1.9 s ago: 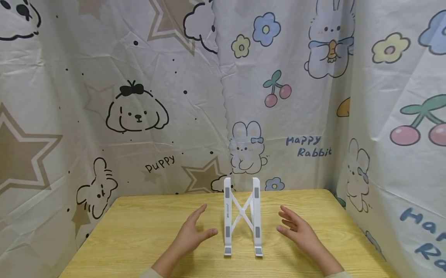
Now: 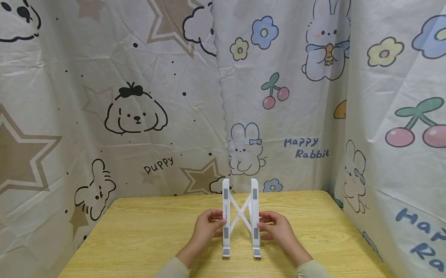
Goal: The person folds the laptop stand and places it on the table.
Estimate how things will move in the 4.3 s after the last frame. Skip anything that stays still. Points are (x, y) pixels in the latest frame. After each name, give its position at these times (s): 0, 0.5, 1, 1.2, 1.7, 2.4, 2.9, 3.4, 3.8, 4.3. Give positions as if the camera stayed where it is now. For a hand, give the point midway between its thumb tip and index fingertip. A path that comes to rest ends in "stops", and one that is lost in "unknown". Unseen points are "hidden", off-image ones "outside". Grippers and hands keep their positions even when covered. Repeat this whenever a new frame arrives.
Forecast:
right hand: (256, 217) (256, 219) (255, 219) (255, 219) (254, 220) (252, 219) (251, 219) (248, 219) (246, 219) (245, 219)

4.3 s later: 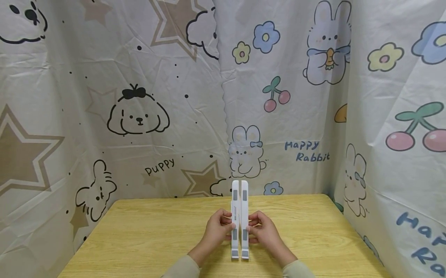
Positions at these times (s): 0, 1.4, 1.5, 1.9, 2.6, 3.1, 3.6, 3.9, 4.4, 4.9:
white folding laptop stand: (240, 219) (241, 219) (241, 219) (240, 219) (248, 219) (251, 219) (253, 219) (258, 221) (258, 221) (261, 225)
left hand: (234, 219) (237, 242) (238, 244) (240, 248) (238, 244) (238, 245) (241, 247) (242, 243) (242, 243) (242, 239)
right hand: (245, 221) (253, 197) (251, 189) (242, 184) (252, 186) (255, 185) (257, 188) (266, 192) (267, 193) (273, 200)

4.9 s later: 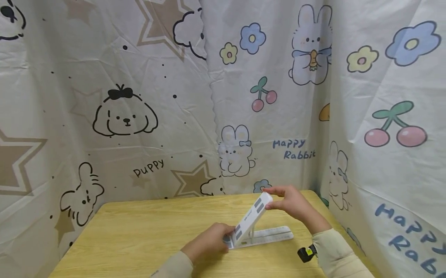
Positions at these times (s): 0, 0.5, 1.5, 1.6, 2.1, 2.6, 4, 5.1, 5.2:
white folding laptop stand: (250, 222) (251, 222) (253, 230) (253, 230) (252, 231) (253, 233) (254, 231) (250, 233) (250, 234)
left hand: (232, 237) (246, 222) (268, 195) (267, 196) (266, 198) (267, 199) (263, 199) (256, 203) (255, 204)
right hand: (262, 197) (269, 206) (281, 230) (281, 230) (281, 241) (285, 242) (280, 250) (271, 256) (271, 257)

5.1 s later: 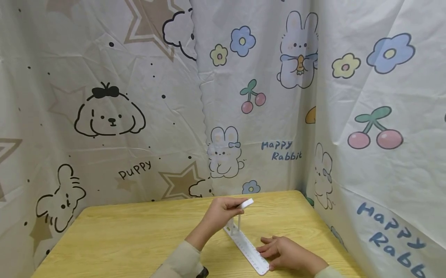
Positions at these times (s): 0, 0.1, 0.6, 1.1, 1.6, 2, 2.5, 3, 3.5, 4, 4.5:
white folding laptop stand: (240, 234) (240, 235) (235, 236) (234, 236) (225, 233) stops
left hand: (246, 204) (244, 205) (239, 205) (237, 205) (231, 204) (225, 203) (222, 203) (222, 204) (220, 207) (219, 217) (221, 223)
right hand: (260, 256) (260, 257) (252, 261) (247, 263) (227, 266) (227, 267) (230, 267) (231, 267) (233, 260) (235, 225) (228, 225)

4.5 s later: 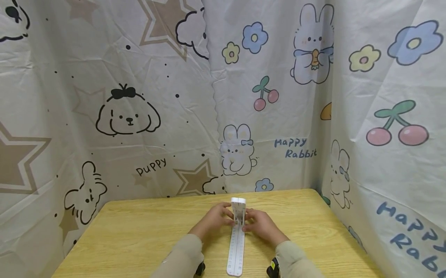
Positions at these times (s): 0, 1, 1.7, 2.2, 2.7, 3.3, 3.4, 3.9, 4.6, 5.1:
left hand: (234, 220) (234, 226) (234, 227) (234, 224) (236, 221) (234, 214) (234, 211) (236, 207) (234, 215) (233, 223)
right hand: (241, 222) (243, 227) (242, 229) (242, 225) (239, 219) (243, 216) (242, 213) (242, 207) (241, 215) (240, 224)

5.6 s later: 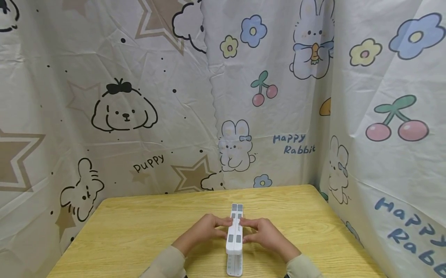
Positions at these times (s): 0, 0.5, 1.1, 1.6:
left hand: (232, 227) (232, 233) stops
right hand: (238, 228) (238, 233) (239, 239) (239, 241)

